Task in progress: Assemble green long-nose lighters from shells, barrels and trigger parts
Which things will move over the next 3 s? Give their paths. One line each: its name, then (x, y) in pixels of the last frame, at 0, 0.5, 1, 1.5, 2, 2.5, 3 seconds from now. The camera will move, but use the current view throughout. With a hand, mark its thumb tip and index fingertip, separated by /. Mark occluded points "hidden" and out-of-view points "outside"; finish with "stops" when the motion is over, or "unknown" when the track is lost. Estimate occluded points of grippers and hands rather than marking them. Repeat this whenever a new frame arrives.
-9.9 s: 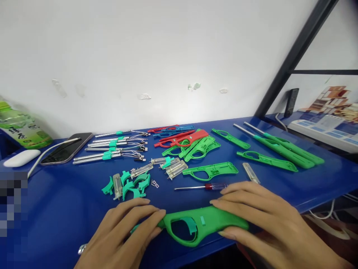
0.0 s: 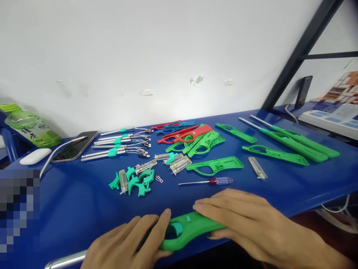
green long-nose lighter: (178, 231) (172, 224) (167, 220) (166, 219) (168, 216) (160, 201) (168, 193)
right hand: (214, 229)/(195, 211) (215, 224)/(197, 209) (256, 172)/(251, 166) (213, 201)/(206, 186) (195, 220)/(190, 202) (213, 223)/(192, 227) (245, 169)/(248, 163)

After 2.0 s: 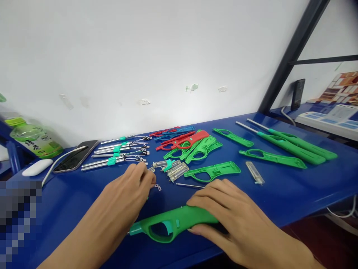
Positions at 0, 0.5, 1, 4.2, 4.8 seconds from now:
green long-nose lighter: (165, 226) (157, 210) (165, 201) (150, 227) (150, 227)
small screwdriver with purple and red handle: (197, 187) (197, 187) (197, 187) (220, 197) (224, 197)
left hand: (150, 189)/(152, 190) (149, 210)/(146, 220) (176, 204)/(181, 206) unknown
right hand: (190, 229)/(187, 210) (207, 232)/(188, 236) (242, 175)/(245, 169) (228, 193)/(228, 199) (231, 189)/(230, 194)

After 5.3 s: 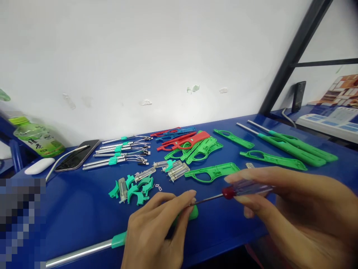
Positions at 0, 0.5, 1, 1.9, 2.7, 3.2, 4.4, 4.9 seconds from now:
green long-nose lighter: (124, 238) (135, 228) (138, 225) (130, 231) (131, 231) (126, 235) stops
small screwdriver with purple and red handle: (227, 193) (213, 196) (200, 185) hidden (186, 194) (187, 201) (196, 185) (190, 191)
left hand: (185, 207)/(196, 193) (189, 202)/(199, 193) (185, 211)/(191, 198) (184, 224)/(194, 219) (185, 222)/(193, 207) (185, 223)/(187, 203) (183, 221)/(188, 203) (193, 217)/(191, 197)
right hand: (235, 191)/(239, 179) (221, 198)/(201, 182) (205, 186)/(185, 168) (176, 211)/(154, 204) (176, 199)/(168, 182) (180, 201)/(170, 192) (175, 193)/(176, 182) (196, 179)/(176, 172)

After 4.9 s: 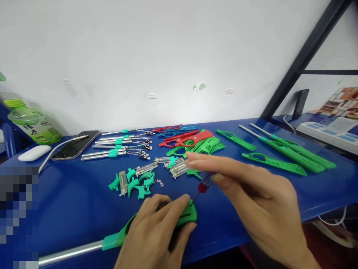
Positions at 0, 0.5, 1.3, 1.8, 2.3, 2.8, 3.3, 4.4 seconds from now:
small screwdriver with purple and red handle: (203, 187) (201, 187) (198, 193) (204, 187) (198, 188) (197, 196) (203, 178) (200, 185)
left hand: (196, 214)/(195, 194) (184, 218)/(192, 199) (185, 218)/(193, 200) (185, 218)/(195, 205) (185, 220)/(192, 198) (185, 219)/(193, 199) (184, 218)/(193, 197) (185, 219)/(191, 203)
right hand: (207, 175)/(189, 166) (196, 180)/(187, 165) (206, 180)/(183, 172) (183, 195)/(188, 185) (205, 176)/(190, 173) (200, 189)/(179, 173) (193, 178)/(196, 171) (195, 186)/(185, 170)

